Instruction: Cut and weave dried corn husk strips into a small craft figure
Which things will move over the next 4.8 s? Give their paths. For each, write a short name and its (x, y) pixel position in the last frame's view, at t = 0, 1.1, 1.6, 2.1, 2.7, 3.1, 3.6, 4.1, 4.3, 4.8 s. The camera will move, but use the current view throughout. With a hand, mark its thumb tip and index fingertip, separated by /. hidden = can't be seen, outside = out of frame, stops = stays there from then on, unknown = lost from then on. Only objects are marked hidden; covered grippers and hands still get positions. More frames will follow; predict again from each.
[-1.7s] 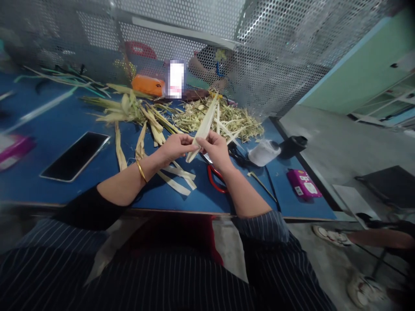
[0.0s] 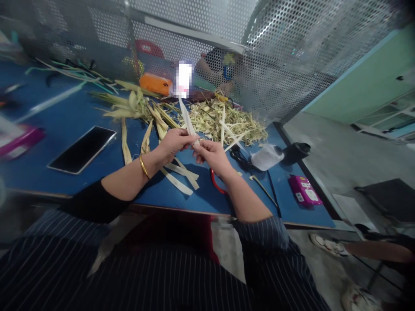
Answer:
wide pale corn husk strip: (189, 124) (185, 130) (189, 137) (179, 132) (180, 130) (182, 132) (183, 133) (181, 130) (183, 130) (183, 135)
red and yellow handled scissors: (215, 175) (215, 175) (215, 175) (216, 165) (218, 159) (214, 161) (214, 161) (216, 162) stops
left hand: (201, 136)/(195, 142) (189, 118)/(188, 124) (200, 142)/(202, 145) (196, 134)/(194, 141) (195, 128)/(195, 133) (196, 132)/(198, 136) (198, 133)/(198, 138) (197, 131)/(200, 133) (199, 133)/(201, 127) (192, 138)/(190, 142)
right hand: (193, 144)/(195, 151) (204, 139)/(203, 144) (202, 142)/(198, 147) (223, 176)/(221, 163) (210, 170)/(216, 151) (206, 170)/(210, 155) (207, 167)/(208, 156) (219, 169)/(223, 160) (211, 155)/(213, 148) (199, 140)/(201, 143)

